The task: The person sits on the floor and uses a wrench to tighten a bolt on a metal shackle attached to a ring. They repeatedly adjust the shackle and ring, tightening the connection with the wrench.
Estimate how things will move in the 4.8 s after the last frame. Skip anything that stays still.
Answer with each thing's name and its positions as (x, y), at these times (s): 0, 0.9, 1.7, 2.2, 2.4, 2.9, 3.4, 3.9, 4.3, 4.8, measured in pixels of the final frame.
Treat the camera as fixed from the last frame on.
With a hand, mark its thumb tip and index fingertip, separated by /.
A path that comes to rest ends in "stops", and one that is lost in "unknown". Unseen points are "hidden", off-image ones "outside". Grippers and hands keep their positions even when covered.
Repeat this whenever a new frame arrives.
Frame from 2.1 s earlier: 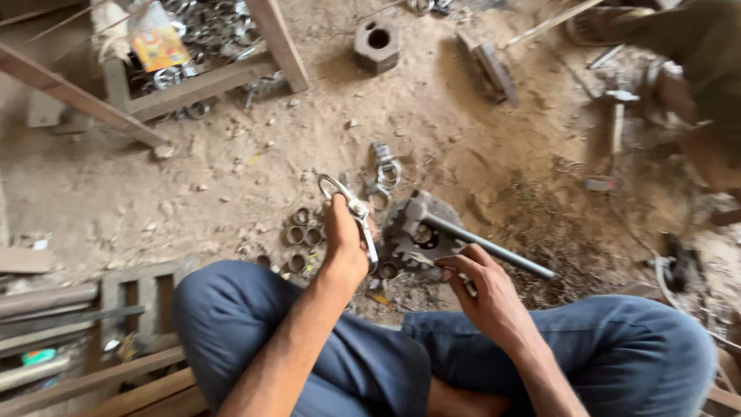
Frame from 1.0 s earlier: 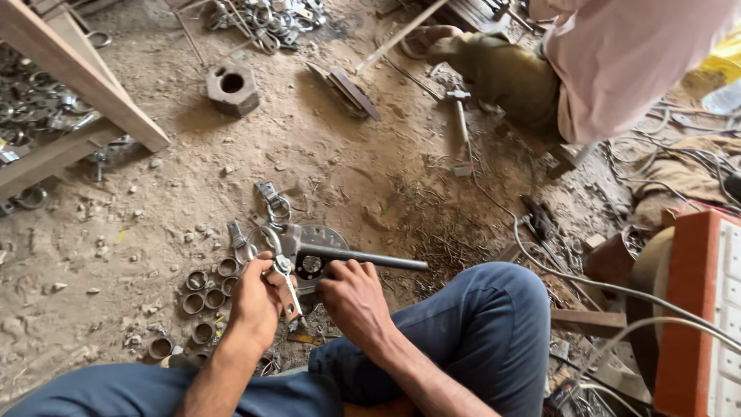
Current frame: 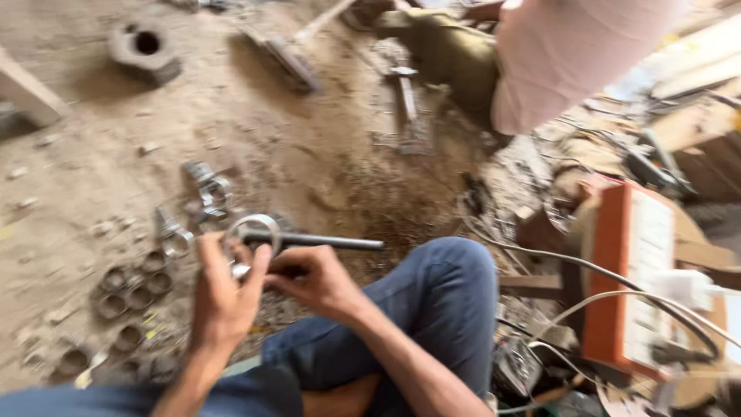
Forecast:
silver bow shackle with bolt and flat metal tab: (244, 257) (228, 262) (250, 236) (248, 234) (248, 234) (251, 243) (254, 264) (253, 251) (251, 232) (252, 242)
small open-ended steel wrench: (289, 258) (287, 270) (287, 256) (284, 253) (281, 254) (289, 259) (291, 271) (296, 278) (296, 249) (305, 268)
left hand: (265, 252)/(238, 242) (234, 241)/(226, 247) (232, 223)/(232, 223) (230, 222)/(228, 222) (234, 233)/(233, 230) (239, 232)/(237, 242) (247, 227)/(256, 244) (258, 219)/(246, 233) (236, 221)/(229, 216) (249, 223)/(215, 199)
right hand: (269, 283)/(272, 273) (321, 288)/(294, 260) (292, 267)/(286, 248) (291, 268)/(286, 250) (292, 266)/(287, 252) (296, 269)/(288, 255) (294, 288)/(280, 265) (304, 293)/(284, 274) (306, 260)/(295, 242) (308, 277)/(295, 263)

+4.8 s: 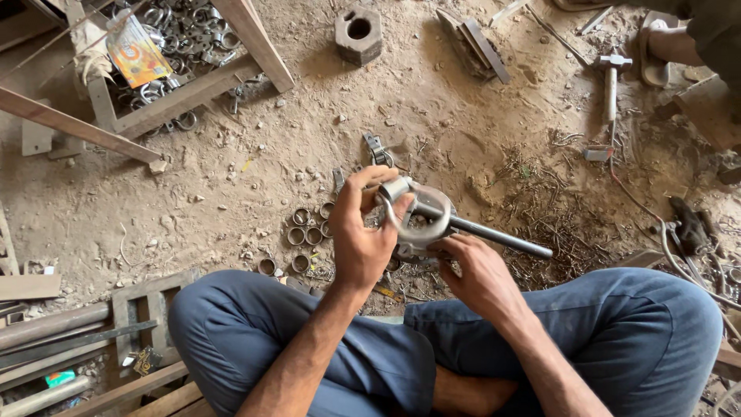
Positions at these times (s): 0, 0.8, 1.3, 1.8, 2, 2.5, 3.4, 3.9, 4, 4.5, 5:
silver bow shackle with bolt and flat metal tab: (408, 213) (394, 196) (437, 222) (447, 226) (445, 224) (439, 237) (415, 226) (402, 216) (399, 214) (396, 215) (407, 227)
small open-ended steel wrench: (438, 253) (432, 235) (461, 226) (497, 214) (499, 222) (484, 208) (449, 235) (433, 235) (427, 235) (437, 239) (451, 235)
left hand: (409, 197)/(386, 170) (393, 193)/(388, 186) (441, 225)/(439, 212) (443, 243)/(443, 224) (444, 235)/(444, 215) (459, 257)/(437, 226) (409, 206)/(426, 217) (385, 196)/(402, 204) (380, 195)/(395, 209) (377, 199)/(395, 207) (402, 207)/(410, 227)
right hand: (439, 261)/(430, 245) (442, 254)/(430, 237) (491, 210)/(477, 207) (483, 214)/(474, 216) (484, 218)/(470, 223) (473, 216)/(460, 228) (450, 247)/(450, 228) (431, 246)/(433, 233) (424, 245)/(427, 234) (434, 251)/(435, 233) (452, 245)/(455, 230)

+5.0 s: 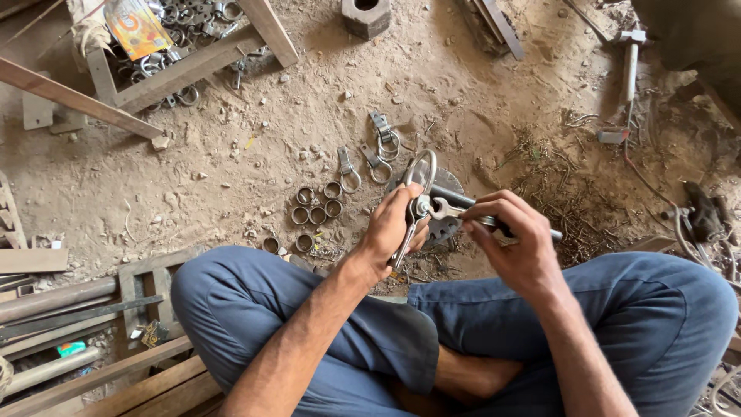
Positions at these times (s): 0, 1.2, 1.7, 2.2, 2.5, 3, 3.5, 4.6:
silver bow shackle with bolt and flat metal tab: (418, 206) (401, 217) (414, 205) (405, 197) (347, 173) (393, 166) (477, 218) (453, 216)
small open-ended steel wrench: (464, 215) (431, 235) (428, 235) (447, 218) (397, 209) (438, 211) (522, 186) (492, 225)
left hand: (413, 186)/(420, 206) (381, 195)/(399, 196) (391, 191)/(407, 184) (389, 175)/(407, 188) (333, 159)/(347, 166) (411, 169)/(393, 150) (475, 243)/(483, 215) (460, 225)/(461, 218)
right hand: (464, 226)/(469, 210) (431, 237)/(439, 224) (427, 241)/(431, 235) (445, 226)/(450, 221) (403, 222)/(396, 199) (451, 232)/(442, 211) (508, 193)/(494, 190) (470, 227)/(481, 216)

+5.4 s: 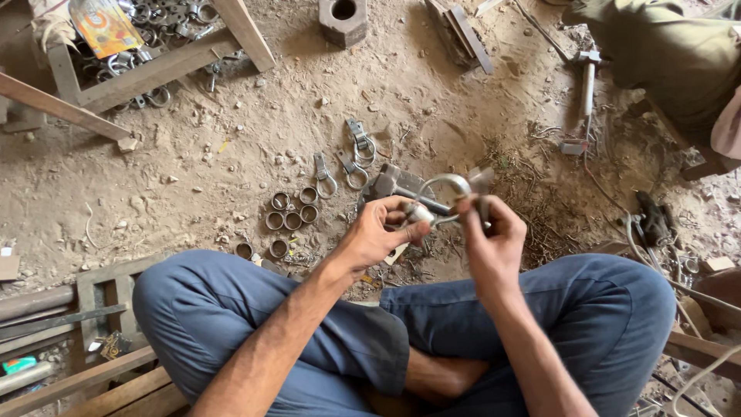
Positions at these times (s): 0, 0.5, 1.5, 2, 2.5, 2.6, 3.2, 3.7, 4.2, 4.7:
silver bow shackle with bolt and flat metal tab: (423, 213) (420, 219) (429, 215) (414, 206) (428, 208) (417, 212) (423, 205) (440, 212) (412, 207) (418, 195)
small open-ended steel wrench: (482, 198) (458, 234) (485, 199) (452, 221) (477, 201) (449, 235) (454, 226) (481, 199) (441, 231) (484, 196)
left hand: (429, 227)/(429, 213) (428, 223)/(431, 217) (436, 228)/(439, 218) (417, 214)/(418, 203) (427, 216)/(429, 214) (425, 210)/(425, 212) (424, 212)/(425, 209) (439, 225)/(444, 217) (410, 204)/(411, 205) (393, 207)/(394, 201)
right hand: (464, 201)/(458, 212) (434, 227)/(445, 219) (467, 203)/(456, 210) (440, 219)/(445, 215) (459, 203)/(465, 210) (430, 231)/(441, 218) (438, 227)/(448, 214) (467, 203)/(451, 205) (432, 245)/(447, 217) (470, 201)/(462, 199)

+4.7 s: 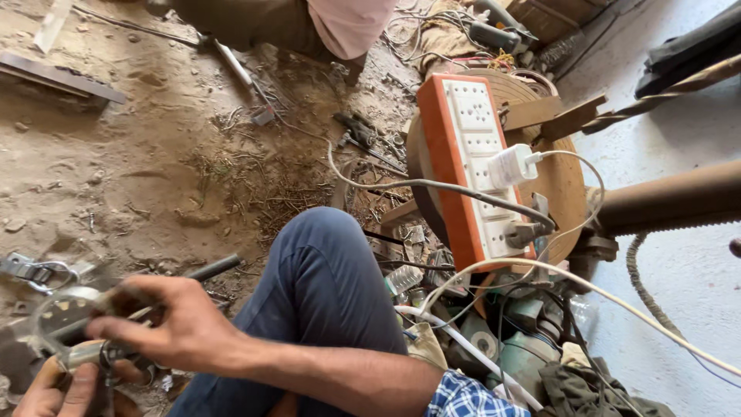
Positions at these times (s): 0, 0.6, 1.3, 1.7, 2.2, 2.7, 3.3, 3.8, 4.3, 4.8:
silver bow shackle with bolt and flat metal tab: (81, 344) (27, 383) (4, 392) (14, 395) (31, 401) (34, 395) (25, 385) outside (27, 388) (59, 380)
small open-ended steel wrench: (125, 302) (81, 333) (51, 366) (79, 316) (94, 307) (108, 300) (66, 320) (43, 392) (81, 350) (103, 301)
left hand: (91, 361)/(96, 345) (21, 385)/(45, 383) (29, 396)/(46, 387) (21, 413)/(35, 402) (28, 415)/(43, 401) (26, 406)/(47, 388) (22, 400)/(45, 382) (12, 392)/(36, 377) (61, 389)/(79, 372) (62, 389)/(68, 381)
right hand: (99, 334)/(108, 323) (45, 369)/(57, 360) (46, 392)/(44, 372) (49, 353)/(49, 336) (60, 364)/(65, 352) (68, 340)/(65, 327) (56, 355)/(43, 336) outside/(19, 394) (66, 393)/(59, 368) (81, 330)/(83, 329)

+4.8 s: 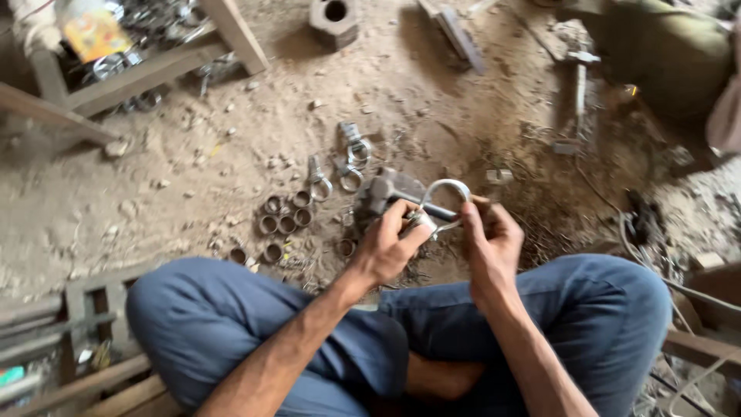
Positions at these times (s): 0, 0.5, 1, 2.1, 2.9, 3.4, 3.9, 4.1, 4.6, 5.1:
silver bow shackle with bolt and flat metal tab: (427, 220) (434, 223) (394, 200) (401, 207) (398, 224) (396, 221) (392, 209) (407, 204) (372, 202) (393, 222)
small open-ended steel wrench: (492, 199) (501, 203) (450, 203) (427, 227) (432, 236) (421, 233) (424, 236) (429, 238) (420, 224) (423, 230)
left hand: (426, 226)/(421, 224) (428, 231)/(429, 238) (383, 194)/(396, 195) (377, 192)/(400, 197) (394, 204)/(390, 178) (397, 204)/(400, 173) (413, 209)/(377, 171) (423, 218)/(408, 178) (369, 177)/(363, 149) (387, 192)/(404, 177)
right hand: (469, 205)/(462, 204) (472, 206)/(470, 197) (452, 212)/(451, 191) (421, 235)/(418, 210) (427, 245)/(422, 221) (420, 241)/(430, 236) (426, 233)/(429, 244) (432, 234)/(424, 240) (425, 234)/(429, 229) (419, 241)/(427, 227)

